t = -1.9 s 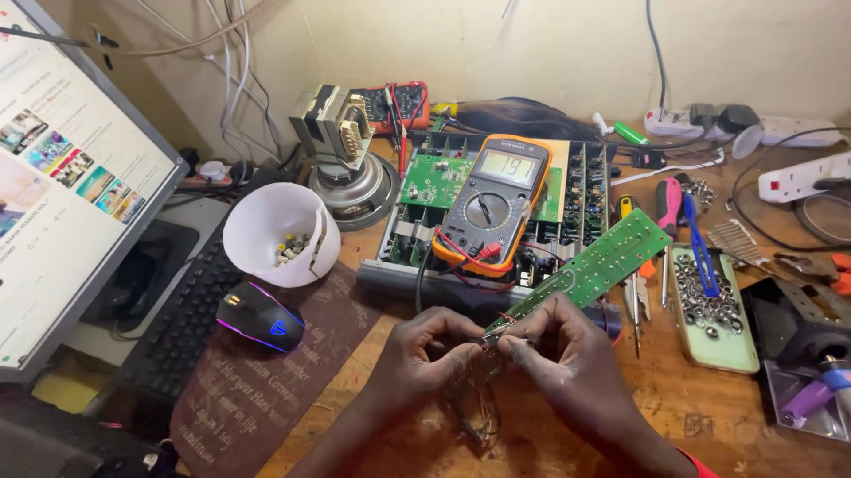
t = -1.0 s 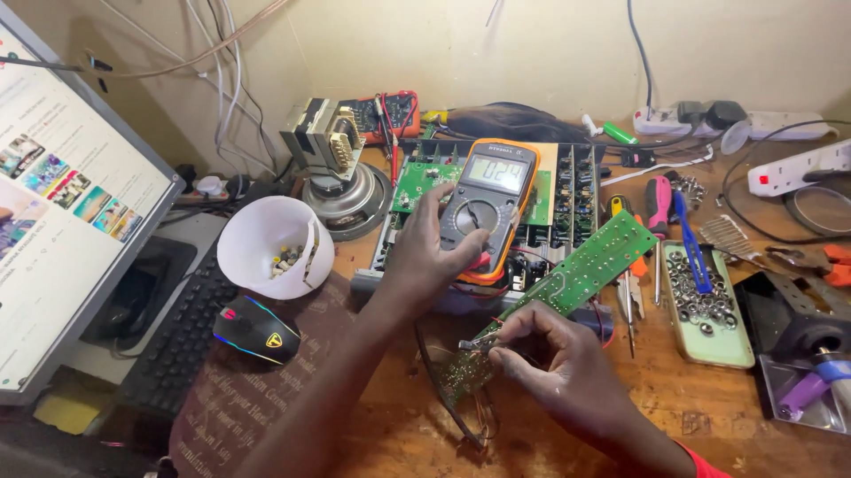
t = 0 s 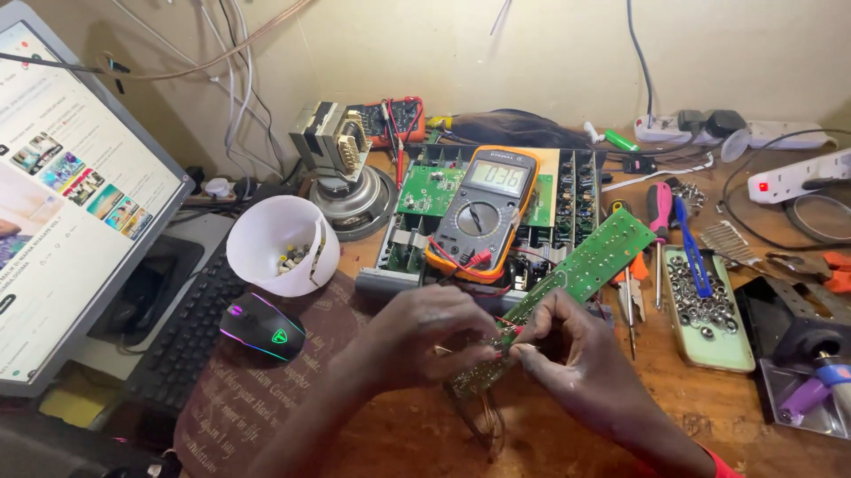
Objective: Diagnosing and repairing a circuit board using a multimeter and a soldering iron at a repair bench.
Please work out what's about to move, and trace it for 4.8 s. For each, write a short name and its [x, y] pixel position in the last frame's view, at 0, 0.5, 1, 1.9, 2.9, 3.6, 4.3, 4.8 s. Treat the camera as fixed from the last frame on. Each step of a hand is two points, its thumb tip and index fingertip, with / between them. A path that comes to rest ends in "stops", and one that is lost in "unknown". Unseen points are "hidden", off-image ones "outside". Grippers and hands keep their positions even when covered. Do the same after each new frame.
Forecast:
red alligator clip test lead: [512, 348] [505, 350] hidden hidden [508, 376] [500, 368] [505, 375] [506, 372]
left hand: [497, 355]/[490, 341] [476, 345]/[477, 338] [471, 342]/[475, 335] stops
right hand: [514, 351]/[541, 341] [515, 340]/[506, 329] [501, 360]/[510, 367] [489, 367]/[494, 368] [520, 362]/[526, 346] [496, 347]/[493, 328] [511, 352]/[496, 339] [512, 348]/[507, 333]

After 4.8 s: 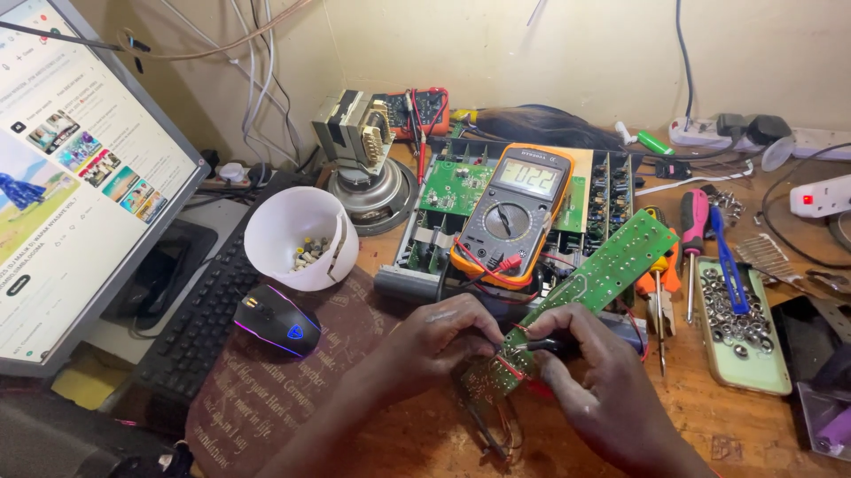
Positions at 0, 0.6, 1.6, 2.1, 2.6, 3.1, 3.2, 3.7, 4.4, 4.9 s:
orange digital multimeter: [513, 214] [513, 214] [513, 214] [513, 214] [513, 214] [513, 214] [513, 214] [523, 212] [528, 207] [526, 201]
open audio mixer chassis: [512, 230] [512, 230] [526, 219] [525, 226] [528, 220] [534, 228] [534, 228] [528, 223] stops
red alligator clip test lead: [529, 381] hidden [686, 252] stops
left hand: [491, 347]/[496, 342] [491, 351]/[501, 350] [428, 208]/[420, 193] [431, 198]/[425, 192] [431, 199]/[418, 186] [433, 217]/[422, 200] [448, 209]/[434, 174] [559, 288]/[515, 188] [589, 274]/[591, 235] [563, 263]/[514, 183]
right hand: [540, 357]/[535, 341] [499, 382]/[520, 388] [678, 201]/[663, 209] [643, 261]/[641, 243] [651, 244]/[637, 239] [627, 214]/[643, 212] [622, 216]/[640, 209] [724, 204]/[683, 211] [666, 265]/[661, 212] [737, 205]/[730, 211]

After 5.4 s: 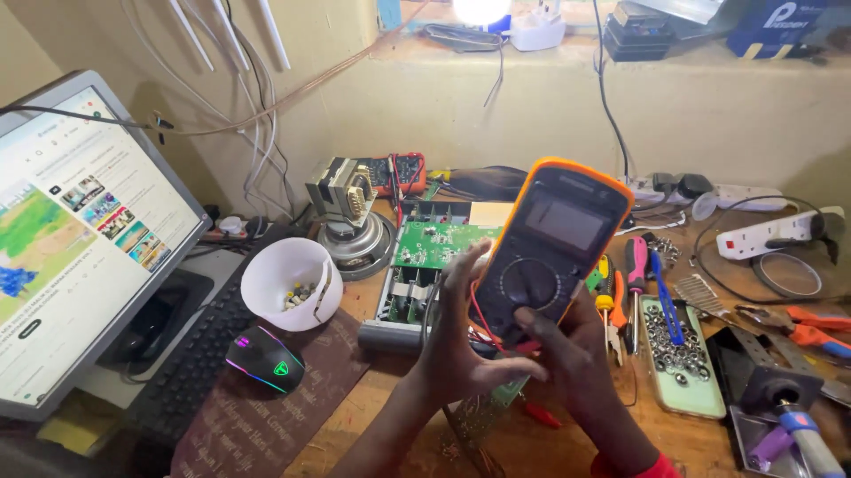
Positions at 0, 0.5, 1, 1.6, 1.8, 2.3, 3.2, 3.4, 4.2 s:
orange digital multimeter: [548, 255] [612, 196] [460, 140] [430, 143] [436, 144] [510, 184] [432, 149] [438, 144] [467, 174]
left hand: [540, 379]/[477, 250] [500, 310]/[484, 221] [470, 148]/[440, 149] [431, 137]/[407, 140] [419, 137]/[416, 121] [536, 162]/[517, 131] [428, 137]/[419, 121] [431, 139]/[405, 116] [481, 166]/[450, 147]
right hand: [522, 315]/[532, 285] [636, 230]/[603, 212] [515, 147]/[512, 147] [513, 214]/[487, 234] [514, 231]/[490, 233] [542, 158]/[530, 146] [510, 182]/[542, 171] [505, 191]/[499, 195] [525, 182]/[519, 155]

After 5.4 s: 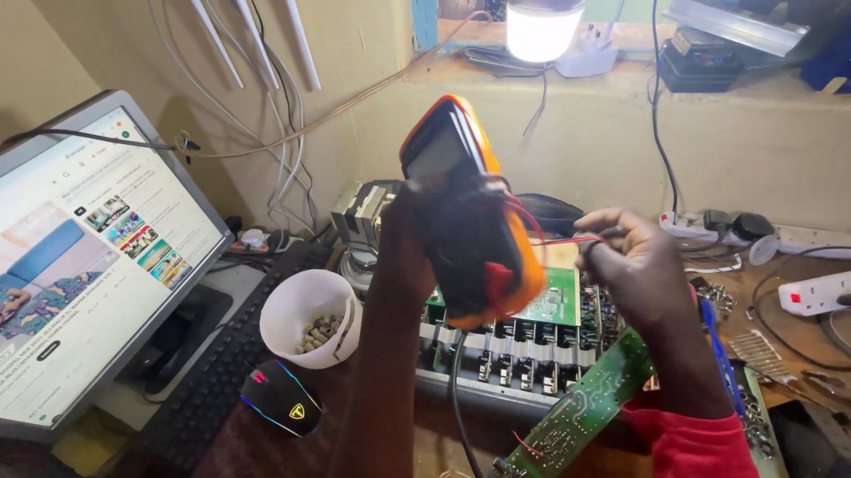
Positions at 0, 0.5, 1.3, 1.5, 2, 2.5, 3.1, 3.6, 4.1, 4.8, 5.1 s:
orange digital multimeter: [468, 212] [524, 180] [542, 232] [556, 245] [599, 253] [521, 221] [501, 204] [490, 211] [502, 213] stops
long green circuit board: [576, 413] [576, 413] [576, 413] [576, 413] [576, 413] [576, 413] [576, 413] [576, 413] outside outside outside
red alligator clip test lead: hidden hidden [620, 394] [627, 408] [595, 391] hidden hidden hidden hidden hidden hidden
left hand: [433, 181]/[455, 174] [502, 176]/[481, 167] [514, 196]/[591, 182] [527, 188]/[580, 195] [566, 196]/[593, 206] [498, 177]/[525, 189] [488, 187]/[462, 193] [467, 221]/[453, 210] [548, 332]/[554, 319] [545, 398]/[564, 383] [535, 428]/[561, 394]
right hand: [592, 247]/[576, 232] [531, 286]/[512, 280] [571, 348]/[569, 370] [604, 344]/[584, 388] [680, 325]/[640, 355] [608, 268]/[600, 269] [534, 201]/[524, 183] [528, 253]/[522, 234] outside/[552, 446] [559, 476]/outside [574, 476]/outside

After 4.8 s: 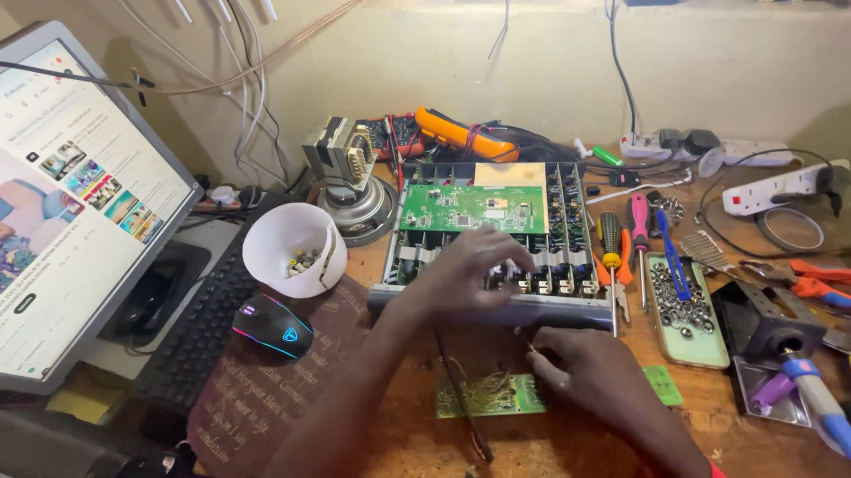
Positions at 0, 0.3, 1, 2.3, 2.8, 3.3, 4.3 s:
open audio mixer chassis: [492, 238] [494, 236] [505, 216] [496, 218] stops
small blue power module with wires: hidden hidden hidden [591, 236] [567, 228] [556, 238] [554, 239]
left hand: [515, 288]/[532, 273] [508, 319]/[530, 285] [520, 291]/[544, 246] [510, 299]/[543, 263] [542, 260]/[519, 219] [534, 256]/[541, 240] [527, 256]/[533, 245]
right hand: [531, 358]/[540, 365] [543, 356]/[555, 361] [555, 307]/[565, 319] [599, 251]/[600, 237] [575, 235]/[575, 212] [574, 234]/[570, 214] [582, 231]/[572, 215]

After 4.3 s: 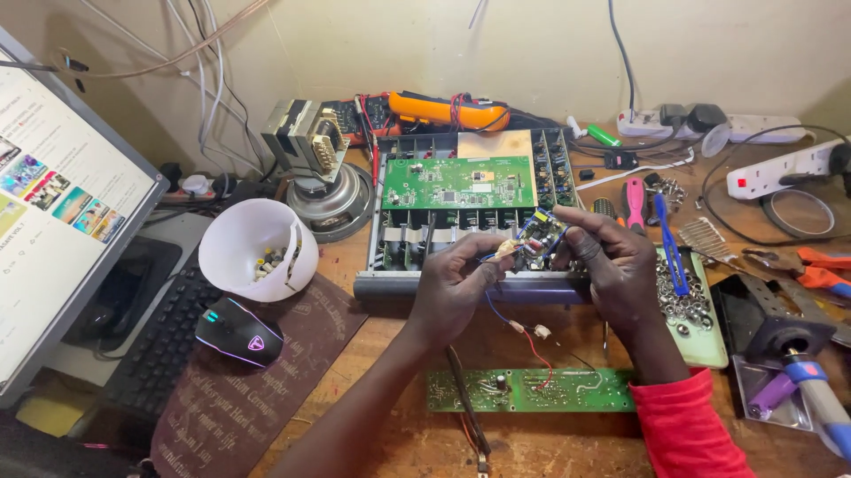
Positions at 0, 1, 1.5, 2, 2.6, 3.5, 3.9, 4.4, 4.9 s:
small blue power module with wires: [537, 236] [537, 242] [529, 254] stops
left hand: [507, 257]/[514, 244] [506, 268]/[513, 250] [493, 269]/[510, 253] [486, 259]/[497, 236] [488, 259]/[496, 235] [495, 258]/[500, 238] stops
right hand: [569, 227]/[558, 208] [573, 228]/[559, 224] [556, 253]/[548, 256] [555, 245]/[539, 249] [562, 250]/[538, 256] [556, 256]/[549, 262] [566, 252]/[551, 264] [657, 202]/[638, 204] [553, 265]/[539, 227]

